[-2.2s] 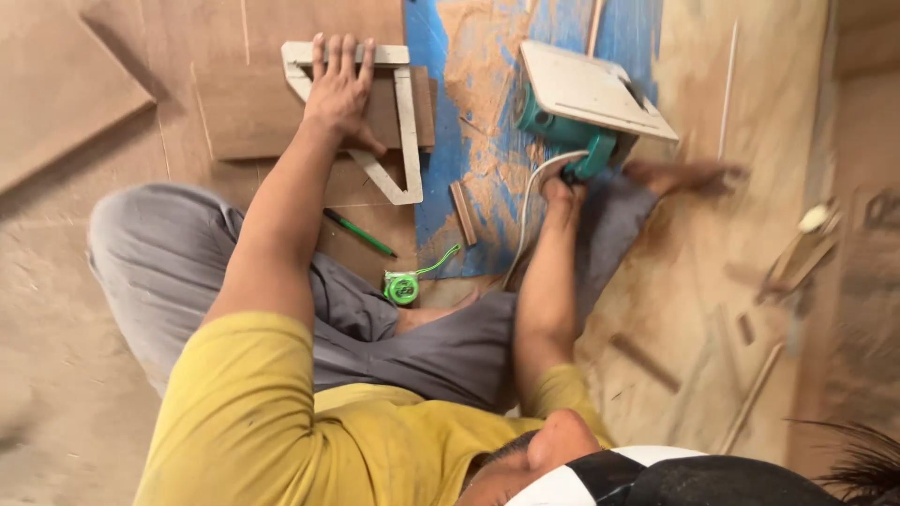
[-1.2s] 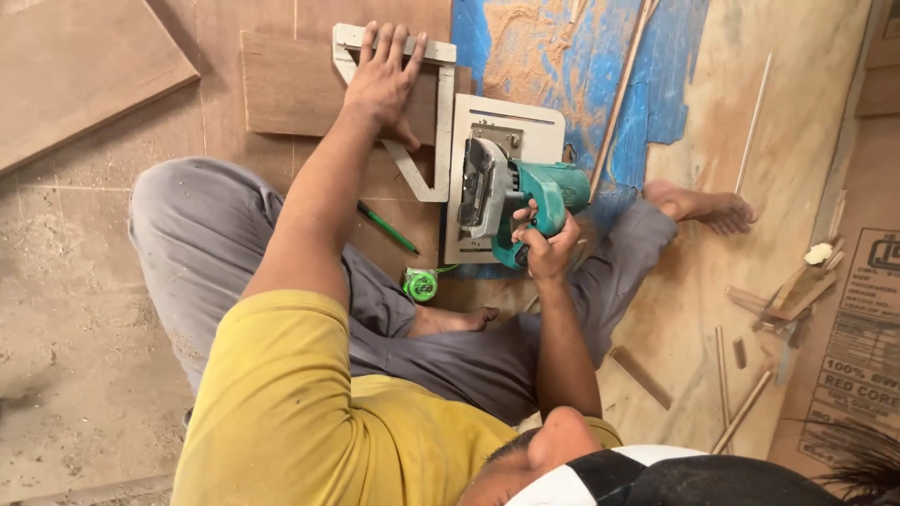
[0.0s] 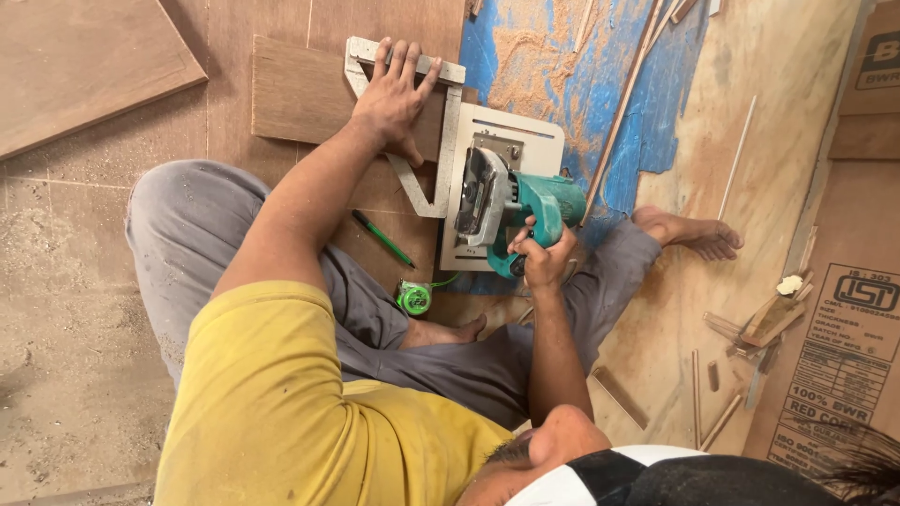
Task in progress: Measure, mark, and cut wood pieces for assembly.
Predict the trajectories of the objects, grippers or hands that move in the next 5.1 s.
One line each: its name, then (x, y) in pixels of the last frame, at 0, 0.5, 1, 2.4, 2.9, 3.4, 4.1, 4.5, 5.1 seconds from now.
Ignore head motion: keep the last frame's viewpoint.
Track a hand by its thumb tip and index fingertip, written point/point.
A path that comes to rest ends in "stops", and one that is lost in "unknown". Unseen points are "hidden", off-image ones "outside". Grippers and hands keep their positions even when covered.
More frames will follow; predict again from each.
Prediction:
teal circular saw with white base plate: (509, 194) (512, 172) (513, 132) (521, 44) (597, 155) (600, 178) stops
white triangular square guide: (425, 124) (426, 123) (423, 126) (418, 111) (426, 122) (413, 145) stops
short plywood strip: (481, 231) (481, 231) (481, 231) (481, 231) (481, 231) (481, 231) (482, 134) (468, 124) (457, 172)
left hand: (412, 170)/(436, 59) (413, 171)/(443, 68) (412, 168)/(445, 67) (410, 166)/(447, 63) (413, 168)/(449, 67) (398, 189)/(440, 97) stops
right hand: (524, 242)/(526, 221) (527, 217)/(530, 197) (535, 176)/(537, 156) (552, 45)/(562, 28) (605, 209)/(603, 198) (551, 224)/(555, 234) (487, 147)/(486, 142) (477, 133)/(473, 126) (476, 177)/(464, 171)

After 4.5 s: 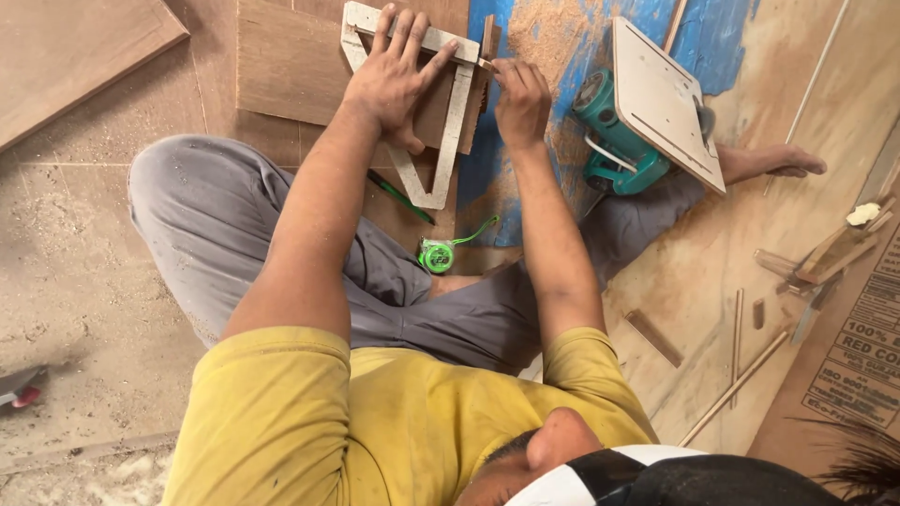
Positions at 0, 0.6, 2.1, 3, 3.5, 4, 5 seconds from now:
short plywood strip: (489, 66) (479, 126) (497, 49) (485, 75) (460, 187) (477, 139) (528, 97)
left hand: (410, 155)/(455, 40) (413, 153)/(457, 41) (412, 155)/(455, 43) (410, 157)/(451, 46) (414, 154)/(453, 44) (419, 143)/(436, 31) unknown
right hand: (502, 70)/(497, 62) (502, 125)/(488, 119) (509, 64)/(498, 62) (507, 81)/(486, 76) (482, 174)/(471, 167) (486, 131)/(482, 127) (453, 191)/(454, 193)

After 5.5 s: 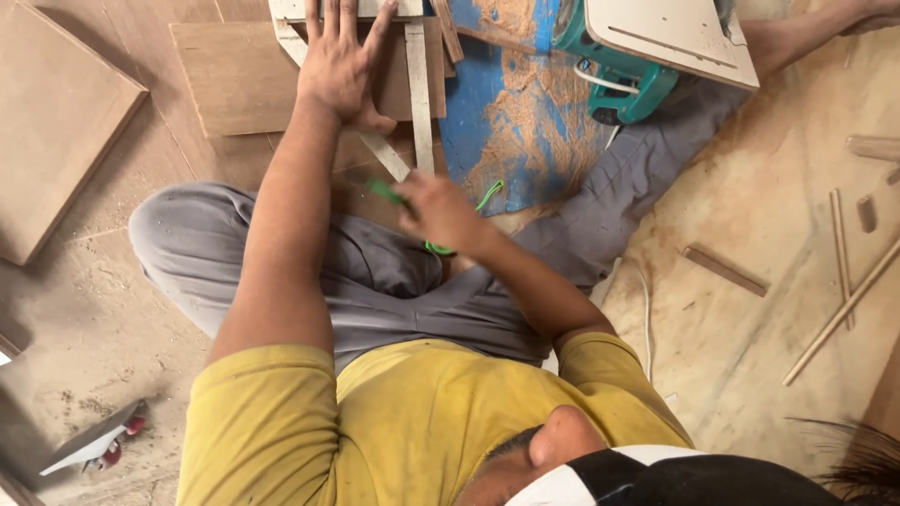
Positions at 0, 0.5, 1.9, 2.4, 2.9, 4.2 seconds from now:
green and black pen: (390, 194) (465, 48) (464, 71) (448, 67) (448, 59) (438, 92)
left hand: (385, 124)/outside (383, 132)/outside (363, 19)/outside (362, 19)/outside (387, 124)/outside (374, 130)/outside
right hand: (406, 208)/(406, 195) (450, 34)/(454, 37) (442, 61)/(430, 39) (429, 59)/(416, 42) (432, 50)/(415, 39) (424, 92)/(411, 70)

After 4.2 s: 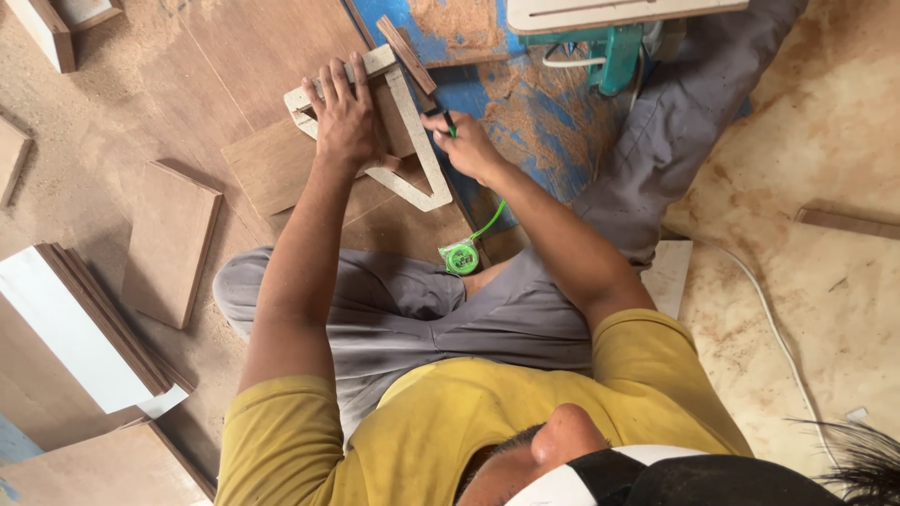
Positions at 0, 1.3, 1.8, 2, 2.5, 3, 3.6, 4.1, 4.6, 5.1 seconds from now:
white triangular square guide: (382, 124) (389, 128) (389, 130) (387, 129) (389, 130) (386, 132) (387, 130) (389, 128) (389, 127) (404, 144)
green and black pen: (450, 125) (436, 131) (434, 132) (436, 128) (433, 107) (448, 131) (449, 135) (442, 137) (439, 128) (449, 107)
left hand: (399, 176)/(351, 59) (363, 96)/(354, 68) (362, 95)/(354, 79) (362, 94)/(354, 70) (405, 177)/(355, 67) (406, 180)/(356, 69) (404, 177)/(353, 67) (406, 173)/(351, 67) (406, 173)/(351, 66) (414, 193)/(374, 81)
right hand: (434, 130)/(419, 115) (427, 133)/(432, 126) (427, 135)/(429, 123) (427, 130)/(433, 128) (415, 126)/(426, 111) (422, 158)/(432, 135) (431, 152)/(438, 150) (430, 150)/(440, 145) (423, 141)/(433, 118) (423, 122)/(432, 101)

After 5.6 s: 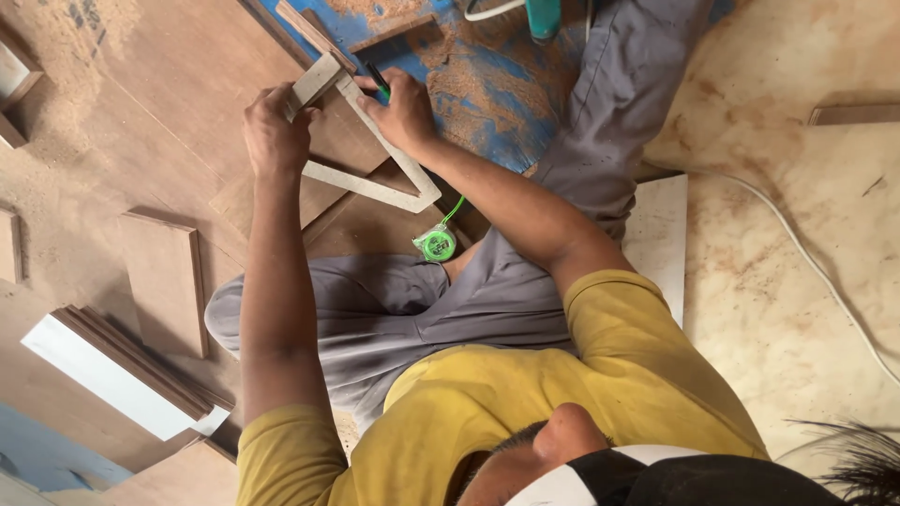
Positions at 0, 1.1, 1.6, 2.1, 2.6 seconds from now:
left hand: (320, 113)/(295, 82) (316, 103)/(287, 84) (314, 103)/(294, 85) (315, 101)/(292, 83) (376, 174)/(274, 78)

